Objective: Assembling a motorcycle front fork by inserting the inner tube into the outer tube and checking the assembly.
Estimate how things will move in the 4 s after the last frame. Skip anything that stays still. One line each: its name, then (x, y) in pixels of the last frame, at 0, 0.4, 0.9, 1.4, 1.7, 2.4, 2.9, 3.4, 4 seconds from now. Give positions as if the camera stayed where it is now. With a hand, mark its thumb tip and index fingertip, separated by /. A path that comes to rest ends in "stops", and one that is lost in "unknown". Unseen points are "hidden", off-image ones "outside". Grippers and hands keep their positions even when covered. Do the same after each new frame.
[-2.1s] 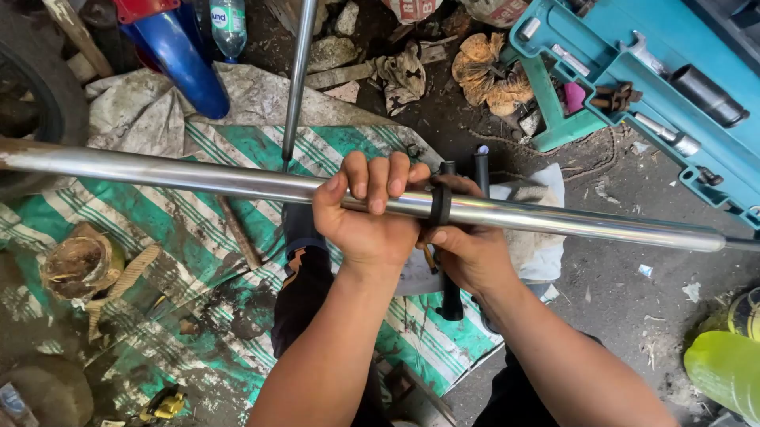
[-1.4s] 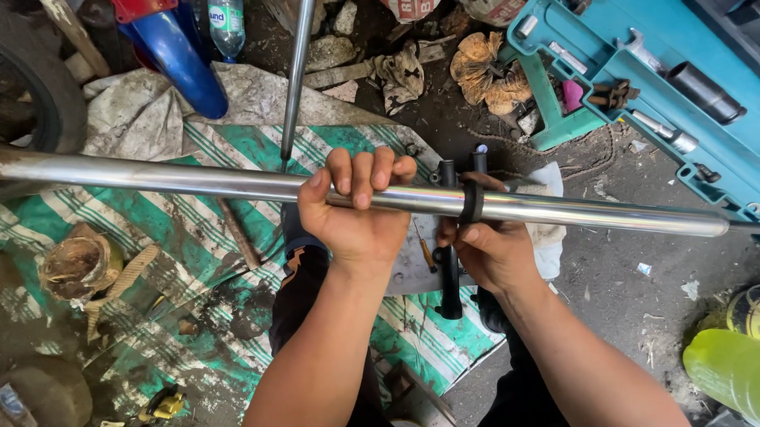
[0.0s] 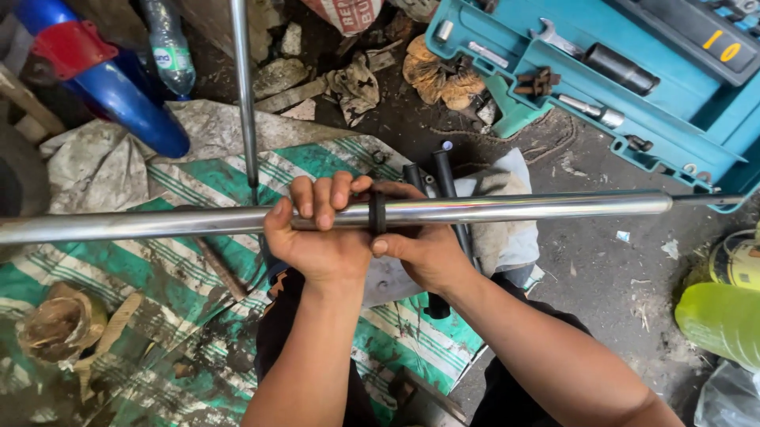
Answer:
chrome inner fork tube: (338, 217) (336, 215) (332, 213) (333, 212) (336, 211) (335, 207) (358, 207) (347, 207) (314, 209)
black rubber seal ring: (378, 213) (374, 212) (375, 209) (373, 209) (373, 210) (377, 203) (385, 205) (401, 200) (403, 205)
left hand: (283, 203)/(303, 219) (284, 201)/(301, 217) (285, 199)/(301, 213) (283, 197)/(300, 211) (284, 196)/(299, 212) (268, 182)/(303, 203) (273, 180)/(311, 202) (262, 179)/(303, 199) (247, 184)/(290, 207)
right hand: (367, 246)/(376, 185) (368, 241)/(374, 186) (368, 236)/(373, 187) (370, 236)/(373, 186) (370, 236)/(373, 185) (367, 230)/(372, 185) (372, 235)/(382, 178) (399, 225)/(399, 189) (397, 234)/(397, 185)

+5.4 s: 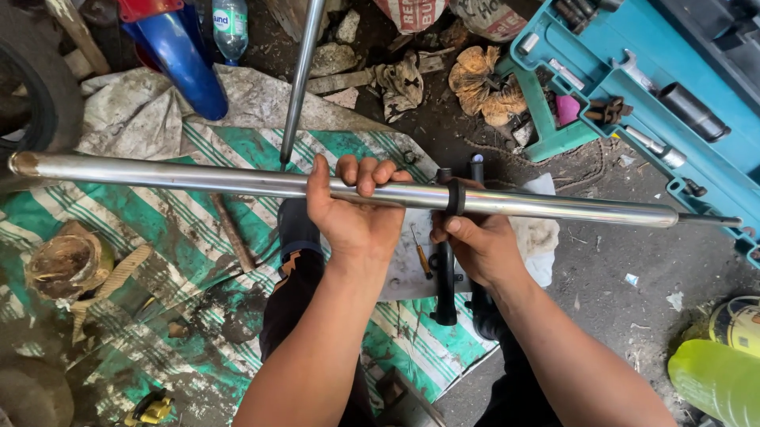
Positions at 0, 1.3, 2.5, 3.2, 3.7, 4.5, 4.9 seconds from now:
chrome inner fork tube: (350, 190) (361, 191) (302, 192) (170, 285) (279, 86) outside outside
black rubber seal ring: (456, 198) (456, 198) (492, 210) (532, 241) (500, 252) (499, 255) (491, 260)
left hand: (316, 157)/(347, 183) (327, 155)/(354, 184) (203, 146)/(256, 179) outside/(22, 295) (292, 33)/(274, 50) (345, 33)/(331, 41) (339, 27)/(328, 33)
right hand: (446, 223)/(447, 184) (446, 224)/(448, 189) (486, 231)/(482, 214) (519, 256)/(537, 240) (491, 273)/(509, 253) (484, 275)/(496, 244) (479, 279)/(494, 243)

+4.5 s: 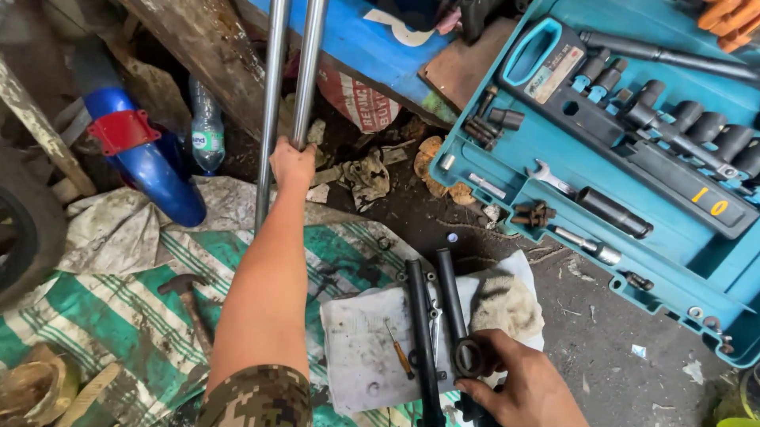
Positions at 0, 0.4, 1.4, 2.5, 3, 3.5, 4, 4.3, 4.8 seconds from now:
chrome inner fork tube: (306, 77) (300, 82) (266, 275) stops
black rubber seal ring: (473, 357) (466, 361) (534, 361) outside outside (490, 401) (508, 408) (456, 406) (430, 414)
black outer fork tube: (423, 342) (423, 342) (421, 338) outside outside outside outside outside outside
left hand: (311, 144)/(298, 152) (305, 140)/(295, 145) (426, 339)/(396, 326) (376, 354)/(383, 355) outside/(383, 392) outside/(397, 405) outside/(409, 399) outside/(420, 396) (440, 421)/(419, 393)
right hand: (459, 382)/(470, 342) (455, 387)/(468, 341) (521, 391)/(538, 350) outside outside (475, 425)/(473, 383) (505, 413)/(517, 380) (469, 401)/(465, 377) outside/(434, 391)

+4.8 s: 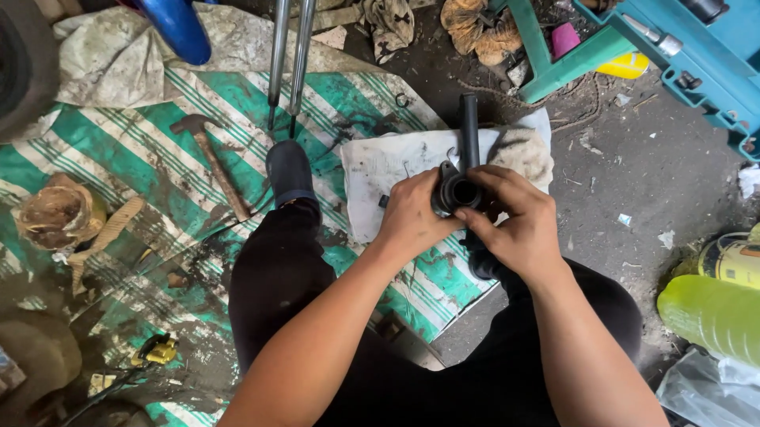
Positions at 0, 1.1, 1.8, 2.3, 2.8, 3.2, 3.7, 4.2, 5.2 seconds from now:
black rubber seal ring: (464, 193) (457, 188) (450, 206) (440, 189) (436, 172) (438, 175) (436, 176) (432, 190) (459, 203)
black outer fork tube: (446, 193) (441, 189) (442, 202) (436, 190) (434, 178) (438, 166) (436, 167) (430, 193) (443, 202)
left hand: (464, 215)/(448, 191) (453, 216)/(440, 189) (441, 186)/(453, 171) (439, 164)/(453, 167) (435, 147)/(453, 154) (445, 155)/(453, 152) (442, 161)/(456, 161) (425, 169)/(443, 177) (461, 228)/(452, 206)
right hand: (457, 209)/(470, 173) (448, 207)/(452, 194) (471, 194)/(457, 177) (460, 173)/(429, 168) (454, 160)/(431, 156) (446, 174)/(436, 155) (440, 181)/(432, 159) (451, 170)/(428, 171) (438, 223)/(464, 208)

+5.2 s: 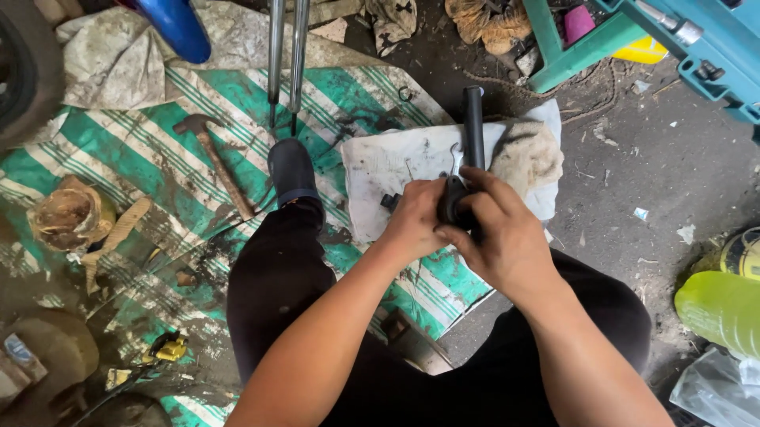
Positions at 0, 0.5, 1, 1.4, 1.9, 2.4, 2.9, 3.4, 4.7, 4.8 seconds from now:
black rubber seal ring: (457, 206) (468, 202) (511, 186) (511, 181) (492, 181) (453, 194) (459, 194) (441, 206) (438, 170) (439, 167)
black outer fork tube: (444, 203) (450, 199) (439, 191) (442, 193) (443, 194) (441, 192) (446, 192) (439, 204) (435, 165) (438, 162)
left hand: (463, 229)/(453, 207) (462, 215)/(456, 199) (444, 205)/(441, 186) (454, 207)/(449, 187) (458, 207)/(448, 191) (466, 215)/(448, 191) (468, 217)/(451, 191) (429, 185)/(451, 186) (445, 166)/(443, 155) (444, 161)/(445, 154)
right hand: (436, 227)/(462, 211) (442, 210)/(458, 215) (555, 168)/(505, 190) (543, 176)/(512, 181) (495, 204)/(504, 186) (438, 217)/(449, 199) (447, 217)/(462, 188) (478, 189)/(467, 168) (450, 172)/(442, 153) (452, 168)/(444, 150)

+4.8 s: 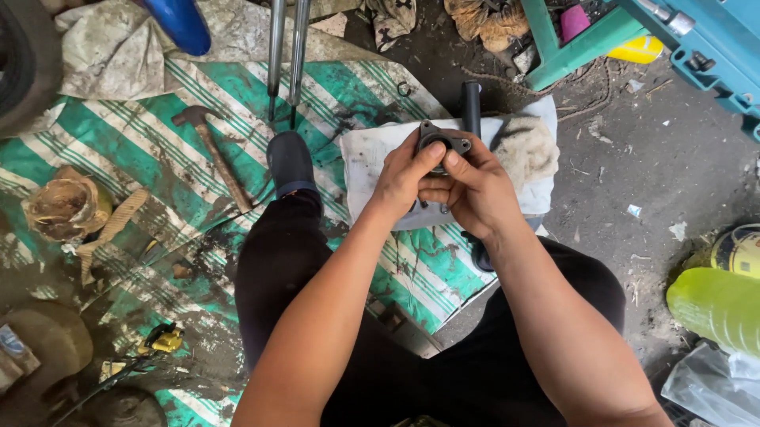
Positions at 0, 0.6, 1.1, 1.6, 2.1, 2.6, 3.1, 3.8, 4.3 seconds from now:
black rubber seal ring: (438, 154) (436, 174) (440, 169) (435, 180) (438, 170) (443, 172) (448, 186) (508, 177) (506, 182)
black outer fork tube: (437, 149) (434, 177) (437, 171) (431, 179) (435, 169) (434, 176) (435, 185) (409, 161) (414, 167)
left hand: (443, 147)/(444, 142) (429, 148)/(445, 150) (415, 145)/(442, 162) (442, 204)/(438, 170) (448, 192)/(435, 164) (444, 198)/(433, 173) (442, 204)/(432, 190) (427, 175)/(408, 161) (434, 179)/(414, 165)
right hand: (450, 156)/(443, 138) (456, 158)/(444, 164) (464, 149)/(444, 152) (438, 213)/(450, 152) (447, 198)/(470, 139) (446, 199)/(459, 171) (430, 196)/(443, 199) (540, 161)/(504, 183) (542, 175)/(503, 186)

